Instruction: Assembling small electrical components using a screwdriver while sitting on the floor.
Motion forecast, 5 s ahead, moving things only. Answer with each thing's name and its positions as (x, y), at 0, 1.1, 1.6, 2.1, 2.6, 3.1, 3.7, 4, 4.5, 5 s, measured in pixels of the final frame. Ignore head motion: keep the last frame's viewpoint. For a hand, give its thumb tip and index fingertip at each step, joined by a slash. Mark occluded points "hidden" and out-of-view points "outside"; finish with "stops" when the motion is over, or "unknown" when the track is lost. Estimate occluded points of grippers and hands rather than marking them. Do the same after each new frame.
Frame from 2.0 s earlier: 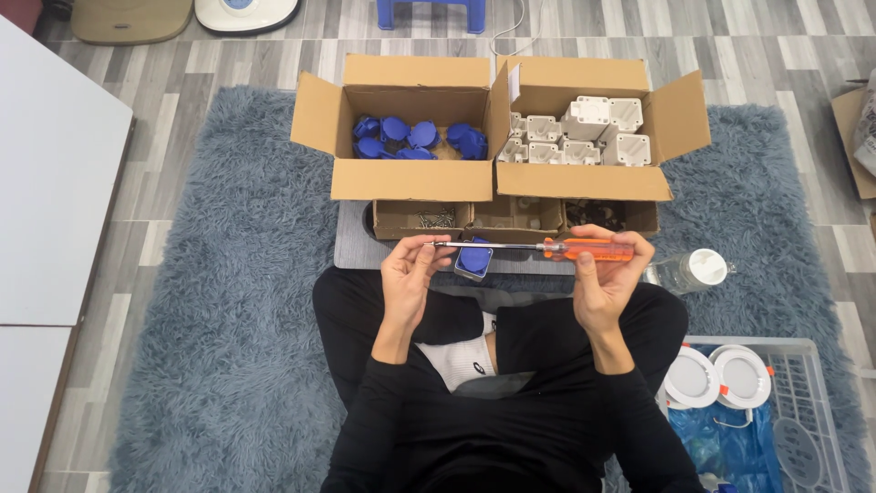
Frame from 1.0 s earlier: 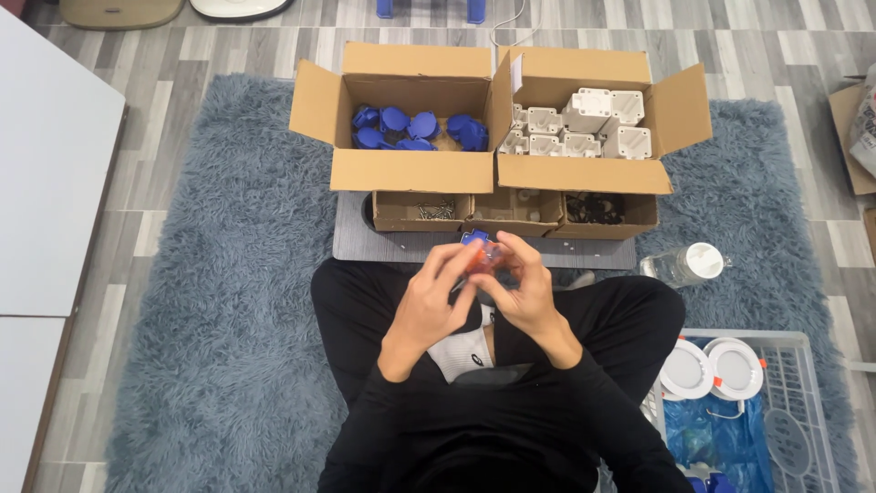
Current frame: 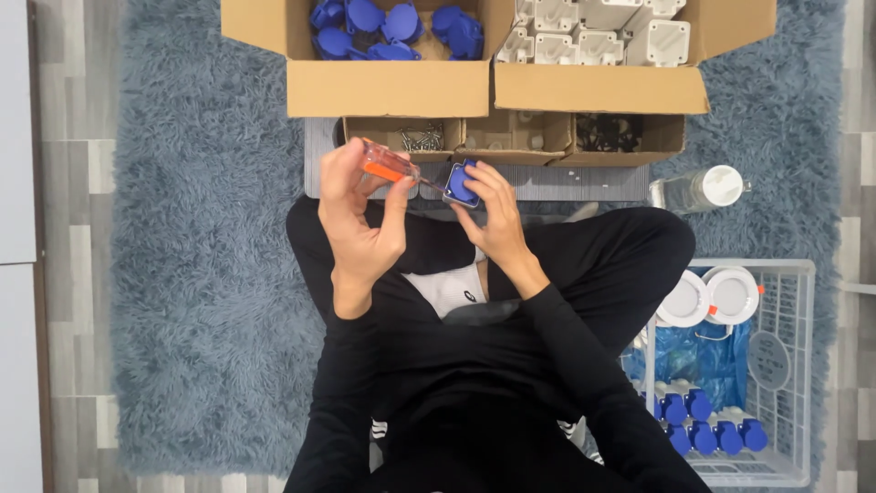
orange-handled screwdriver: (397, 170) (416, 199) (418, 194) (425, 196) stops
socket box with blue cap: (463, 185) (452, 200) stops
left hand: (410, 179)/(356, 135) (446, 211)/(442, 174) (446, 200)/(448, 165) (432, 192)/(453, 163) (431, 194)/(449, 163) (439, 202)/(453, 168) (452, 207)/(447, 166) (433, 198)/(449, 165) (438, 197)/(441, 161) (450, 203)/(441, 165)
right hand: (451, 199)/(464, 178) (449, 213)/(460, 193) stops

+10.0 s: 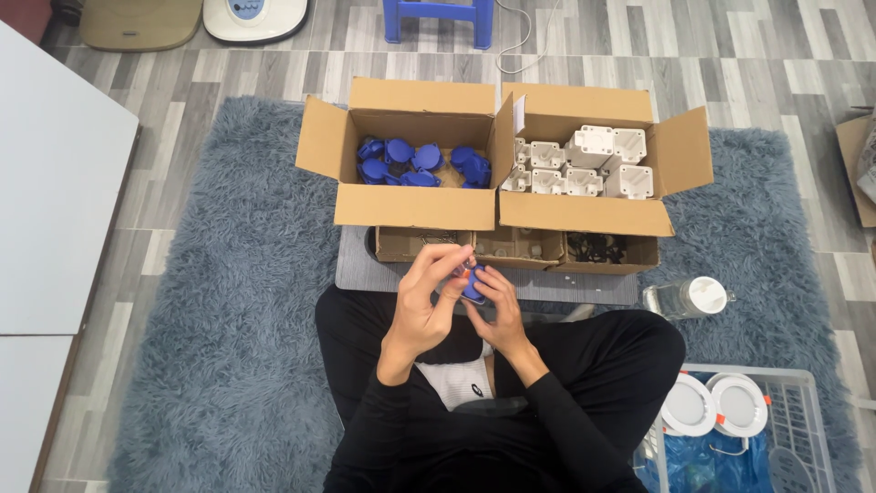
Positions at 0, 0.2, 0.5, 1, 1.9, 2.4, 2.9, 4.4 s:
orange-handled screwdriver: (460, 270) (459, 268) (457, 270) (458, 274) (460, 272) (458, 271) (462, 272) (433, 273)
left hand: (466, 278)/(477, 248) (463, 277)/(475, 243) (473, 280)/(469, 243) (478, 286)/(471, 249) (476, 282)/(470, 248) (453, 278)/(468, 247) (469, 280)/(476, 251) (441, 277)/(446, 252)

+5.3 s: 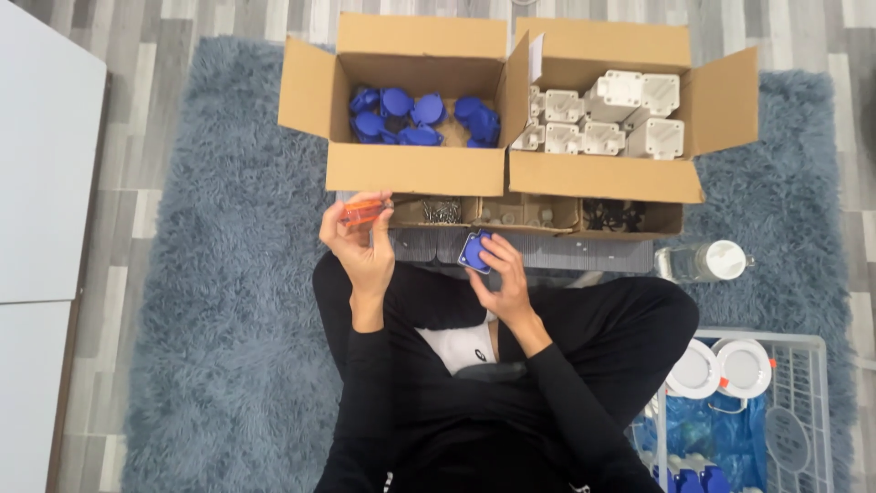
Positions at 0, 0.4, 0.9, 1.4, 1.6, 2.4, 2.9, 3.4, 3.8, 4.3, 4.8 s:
orange-handled screwdriver: (372, 210) (354, 224) (381, 268) (388, 267) (388, 267) (391, 262) (393, 253) (368, 250) (379, 246) (398, 237) (421, 235)
left hand: (387, 209)/(341, 198) (374, 224)/(303, 224) (388, 269)/(294, 254) (400, 270)/(314, 249) (401, 269)/(314, 246) (404, 264)/(318, 234) (403, 254)/(315, 222) (381, 250)/(291, 220) (396, 251)/(320, 212) (417, 243)/(346, 203) (440, 241)/(389, 199)
right hand: (468, 267)/(480, 252) (469, 266)/(481, 250) (509, 264)/(494, 245) (500, 266)/(491, 254) (499, 267)/(493, 255) (499, 271)/(500, 261) (495, 275)/(500, 269) (484, 279)/(473, 254) (480, 272)/(475, 245) (477, 262)/(486, 236) (478, 261)/(486, 235)

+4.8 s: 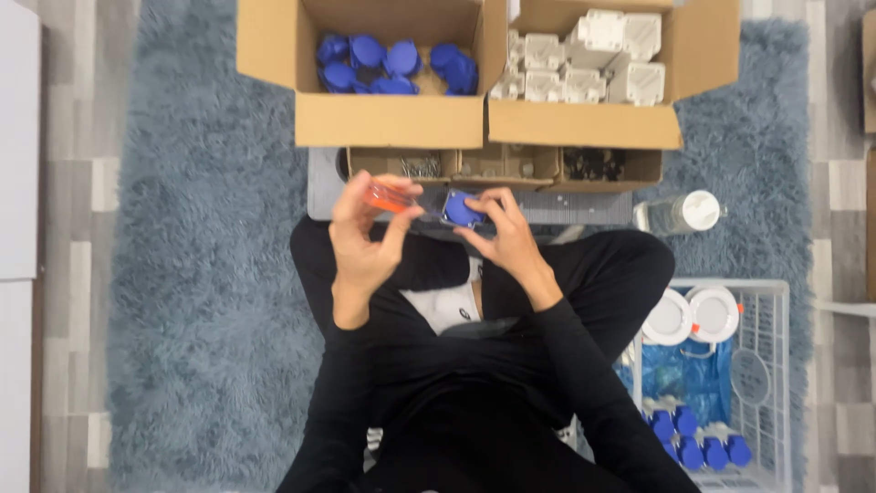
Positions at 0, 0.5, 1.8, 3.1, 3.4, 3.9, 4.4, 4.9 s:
orange-handled screwdriver: (398, 203) (418, 219) (434, 226) (439, 223) stops
left hand: (419, 208)/(361, 165) (442, 226)/(421, 189) (454, 235)/(446, 201) (454, 233)/(451, 199) (454, 237)/(457, 200) (448, 233)/(460, 201) stops

